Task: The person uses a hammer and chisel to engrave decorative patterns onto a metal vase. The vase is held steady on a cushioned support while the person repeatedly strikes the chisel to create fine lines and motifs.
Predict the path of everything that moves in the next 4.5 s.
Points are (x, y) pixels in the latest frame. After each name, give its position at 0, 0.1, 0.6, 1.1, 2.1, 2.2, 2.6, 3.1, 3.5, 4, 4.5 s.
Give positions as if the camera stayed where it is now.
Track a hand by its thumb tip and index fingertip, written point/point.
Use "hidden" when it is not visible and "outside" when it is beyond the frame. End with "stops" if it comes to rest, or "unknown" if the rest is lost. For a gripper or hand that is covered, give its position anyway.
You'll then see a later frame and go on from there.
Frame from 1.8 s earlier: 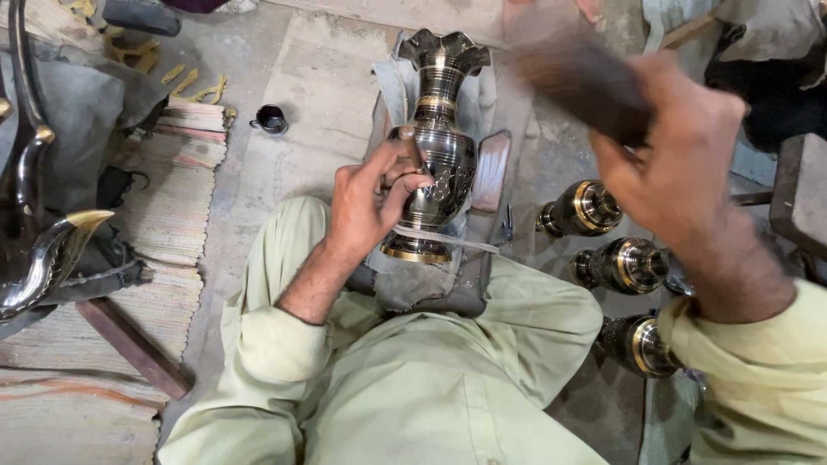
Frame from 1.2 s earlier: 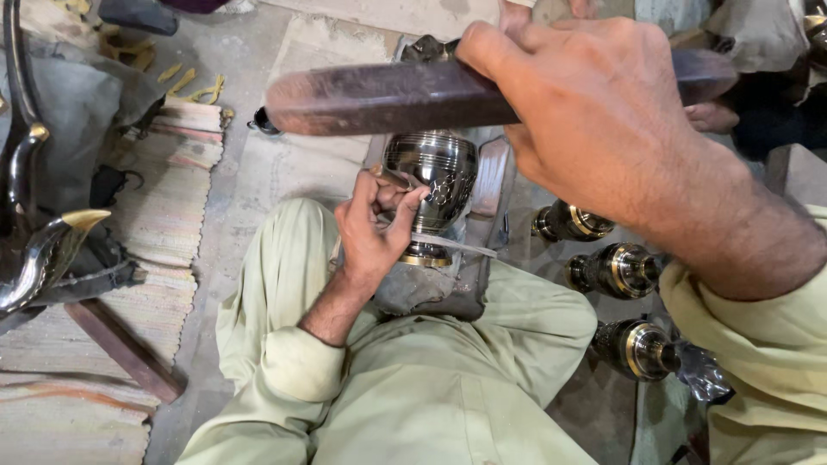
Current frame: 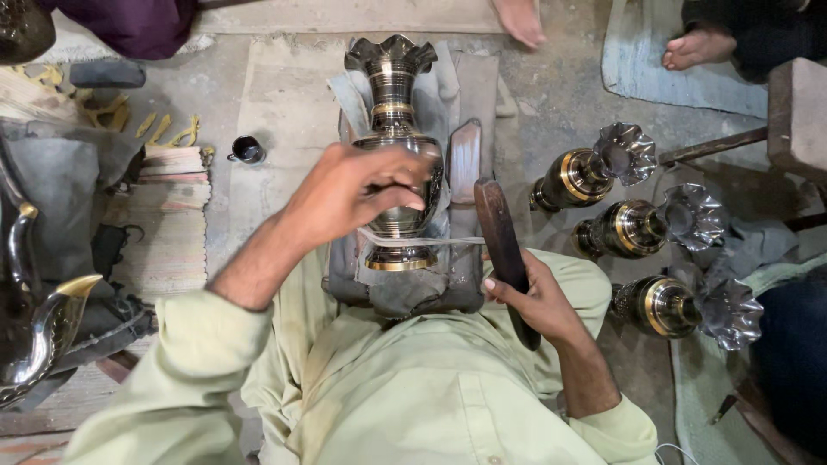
dark wooden bar mallet: (507, 265) (507, 262) (555, 251) (578, 253) (581, 200) (590, 208) (588, 253) (549, 264) (558, 257) (574, 255) (550, 234)
small wooden-handled chisel: (416, 171) (444, 183) (462, 201) (456, 204) (445, 183) (448, 186) (461, 210) (463, 198) (469, 204) (462, 202) (396, 175)
left hand: (416, 202)/(428, 162) (432, 206)/(436, 181) (426, 208)/(451, 191) (421, 207)/(445, 190) (421, 202)/(435, 176) (405, 199)/(440, 185) (419, 210)/(457, 197) (438, 214)/(450, 192) (434, 211)/(460, 194) (422, 206)/(456, 190) (406, 192)/(390, 174)
right hand: (486, 284)/(486, 259) (488, 283)/(491, 256) (543, 253)/(569, 225) (549, 257)/(567, 219) (573, 210)/(567, 165) (577, 222)/(577, 176) (559, 252)/(580, 227) (538, 274)/(554, 246) (543, 258)/(566, 239) (558, 251)/(577, 223) (530, 245)/(543, 210)

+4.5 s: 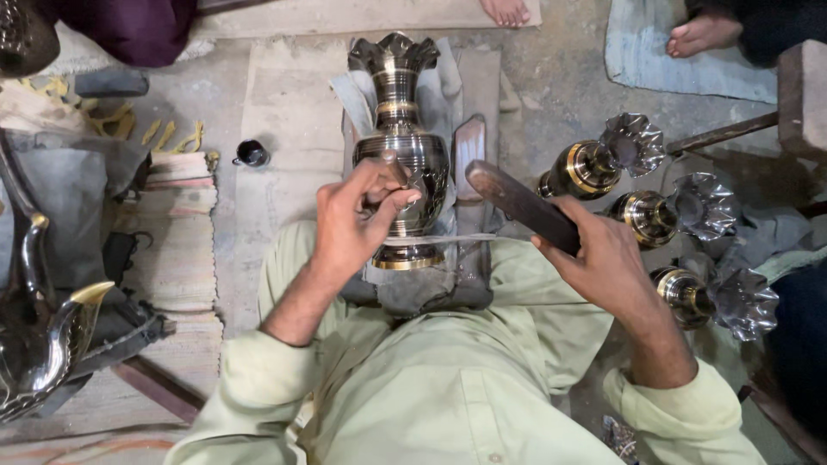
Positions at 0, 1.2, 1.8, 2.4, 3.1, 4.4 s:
dark wooden bar mallet: (558, 230) (610, 204) (581, 236) (529, 253) (579, 218) (565, 140)
small wooden-handled chisel: (401, 176) (451, 184) (466, 199) (470, 187) (459, 181) (414, 177)
left hand: (411, 193)/(394, 175) (421, 204)/(439, 181) (424, 215)/(456, 197) (448, 203)/(465, 179) (418, 195)/(448, 175) (415, 194)/(410, 178)
right hand: (539, 242)/(551, 205) (586, 208)/(606, 171) (561, 243)/(574, 214) (504, 262)/(516, 250) (553, 219)/(573, 183) (548, 159)/(532, 112)

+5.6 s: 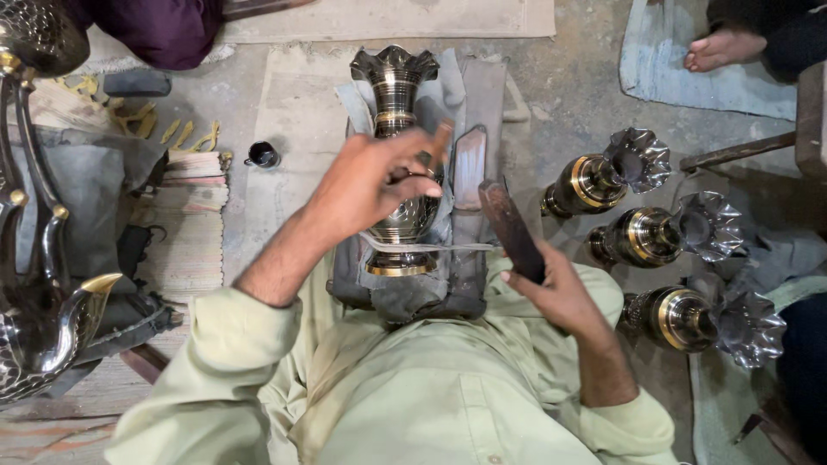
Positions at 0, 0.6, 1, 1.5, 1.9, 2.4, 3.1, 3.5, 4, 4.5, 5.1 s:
dark wooden bar mallet: (525, 256) (579, 231) (576, 190) (577, 140) (559, 121) (577, 133) (570, 195) (518, 249) (572, 205) (581, 135) (547, 108)
small wooden-handled chisel: (435, 151) (471, 187) (454, 169) (422, 171) (380, 171) (401, 169) (344, 139) (450, 163) (461, 165) (431, 156) (386, 164)
left hand: (441, 189)/(434, 156) (446, 202)/(468, 178) (441, 193)/(448, 161) (412, 192)/(416, 165) (407, 182)/(385, 178) (420, 186)/(401, 172) (376, 166)/(367, 145) (444, 193)/(454, 153) (435, 190)/(451, 160) (402, 185)/(417, 156) (408, 185)/(385, 176)
right hand: (501, 277)/(505, 250) (549, 224)/(571, 195) (565, 198)/(580, 166) (566, 149)/(555, 110) (548, 125)/(553, 91) (563, 144)/(544, 109) (546, 219)/(553, 187) (496, 265)/(504, 241) (561, 198)/(581, 171) (557, 149)/(572, 111) (539, 122)/(520, 84)

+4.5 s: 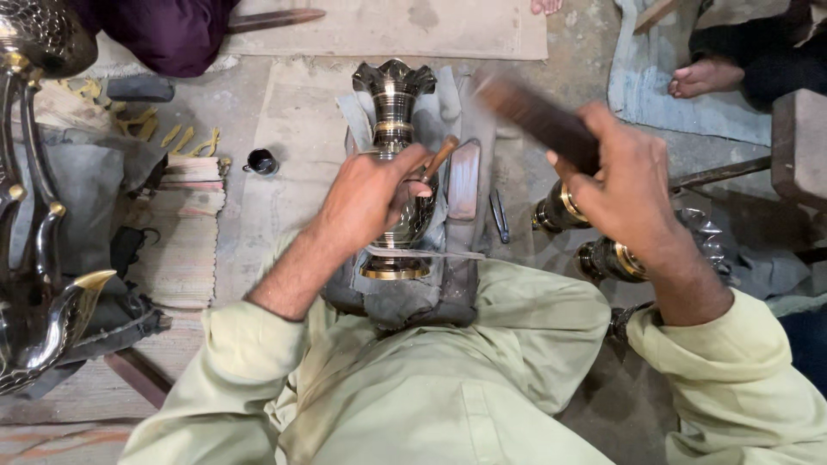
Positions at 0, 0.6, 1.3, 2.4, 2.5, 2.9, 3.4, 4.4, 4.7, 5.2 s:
dark wooden bar mallet: (579, 147) (549, 119) (582, 105) (555, 95) (556, 98) (568, 122) (454, 296) (508, 240) (567, 167) (585, 157)
small wooden-handled chisel: (435, 163) (392, 168) (394, 178) (392, 169) (384, 183) (385, 187) (352, 233) (411, 138) (411, 138) (448, 142)
left hand: (406, 190)/(422, 162) (412, 189)/(391, 179) (412, 186)/(392, 180) (409, 184)/(389, 173) (409, 188)/(388, 171) (406, 197)/(387, 192) (381, 242)/(368, 228) (423, 177)/(411, 148) (424, 170)/(402, 141) (435, 177)/(438, 142)
right hand: (556, 161)/(571, 125) (541, 133)/(525, 96) (544, 131)/(520, 89) (527, 112)/(511, 73) (519, 111)/(491, 80) (539, 140)/(506, 110) (437, 300)/(451, 276) (485, 255)/(484, 229) (530, 176)/(554, 140) (575, 181)/(573, 136)

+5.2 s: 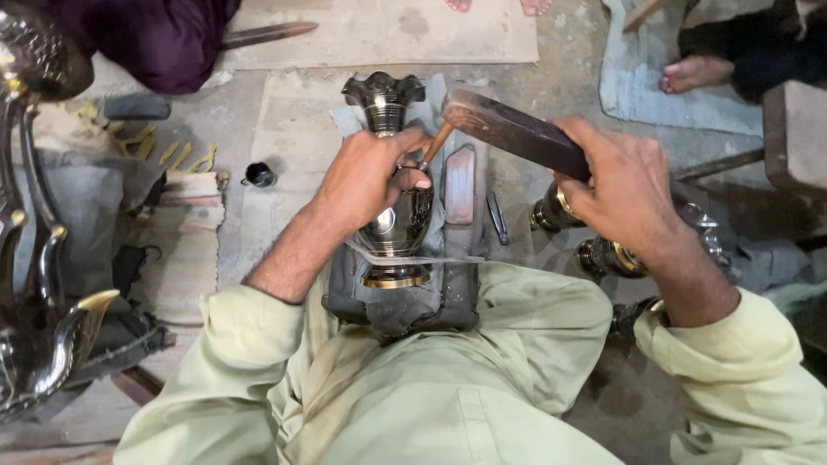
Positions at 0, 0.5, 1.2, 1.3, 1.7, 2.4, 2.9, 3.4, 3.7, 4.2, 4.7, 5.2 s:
dark wooden bar mallet: (569, 155) (582, 158) (581, 172) (595, 154) (565, 129) (528, 88) (535, 91) (538, 147) (571, 117) (583, 108) (568, 90) (574, 138)
small wooden-handled chisel: (434, 146) (447, 158) (421, 142) (424, 146) (418, 147) (366, 168) (370, 184) (403, 157) (403, 156) (405, 165) (402, 155) (442, 151)
left hand: (423, 181)/(424, 146) (429, 187)/(442, 153) (417, 179)/(411, 143) (420, 181)/(414, 150) (418, 181)/(406, 148) (395, 180)/(366, 176) (398, 191)/(372, 176) (413, 177)/(399, 139) (407, 181)/(393, 156) (408, 183)/(397, 169) (417, 175)/(395, 167) (426, 179)/(434, 145)
right hand: (561, 179)/(556, 135) (559, 183)/(568, 151) (562, 186)/(578, 159) (560, 161)/(584, 137) (563, 152)/(556, 118) (492, 103)/(464, 73) (484, 116)/(450, 82) (517, 168)/(523, 134) (551, 132)/(543, 92) (554, 124)/(543, 89) (551, 111)/(552, 66) (571, 158)/(574, 124)

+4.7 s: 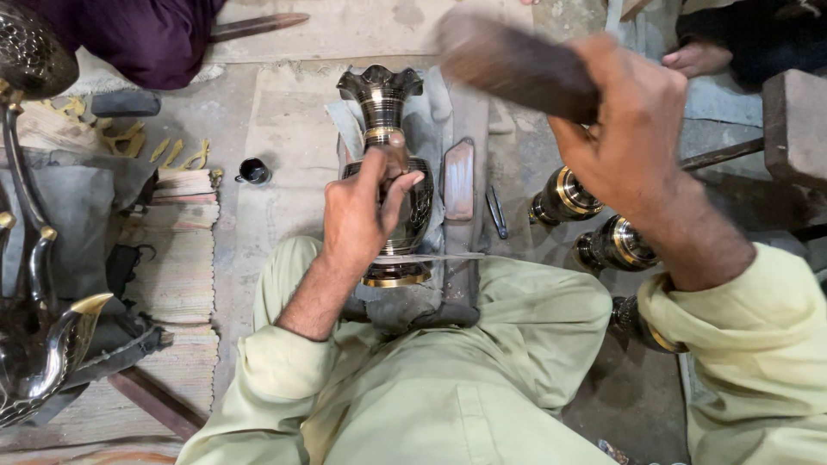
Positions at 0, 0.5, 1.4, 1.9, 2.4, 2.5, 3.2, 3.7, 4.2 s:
dark wooden bar mallet: (569, 88) (574, 135) (569, 204) (567, 195) (590, 173) (577, 186) (571, 212) (586, 123) (534, 49)
small wooden-handled chisel: (399, 155) (439, 150) (472, 173) (422, 149) (455, 165) (457, 163) (437, 159) (415, 148) (395, 162)
left hand: (415, 175)/(392, 167) (424, 179)/(431, 144) (450, 199)/(466, 169) (423, 182)/(412, 150) (439, 192)/(450, 159) (440, 192)/(451, 157) (429, 184)/(434, 154) (414, 178)/(405, 149) (398, 187)/(385, 167)
right hand: (551, 109)/(552, 64) (571, 155)/(574, 120) (556, 212)/(573, 195) (540, 203)/(560, 185) (565, 196)/(574, 167) (559, 197)/(575, 173) (560, 222)/(563, 186) (576, 133)/(569, 100) (521, 90)/(513, 44)

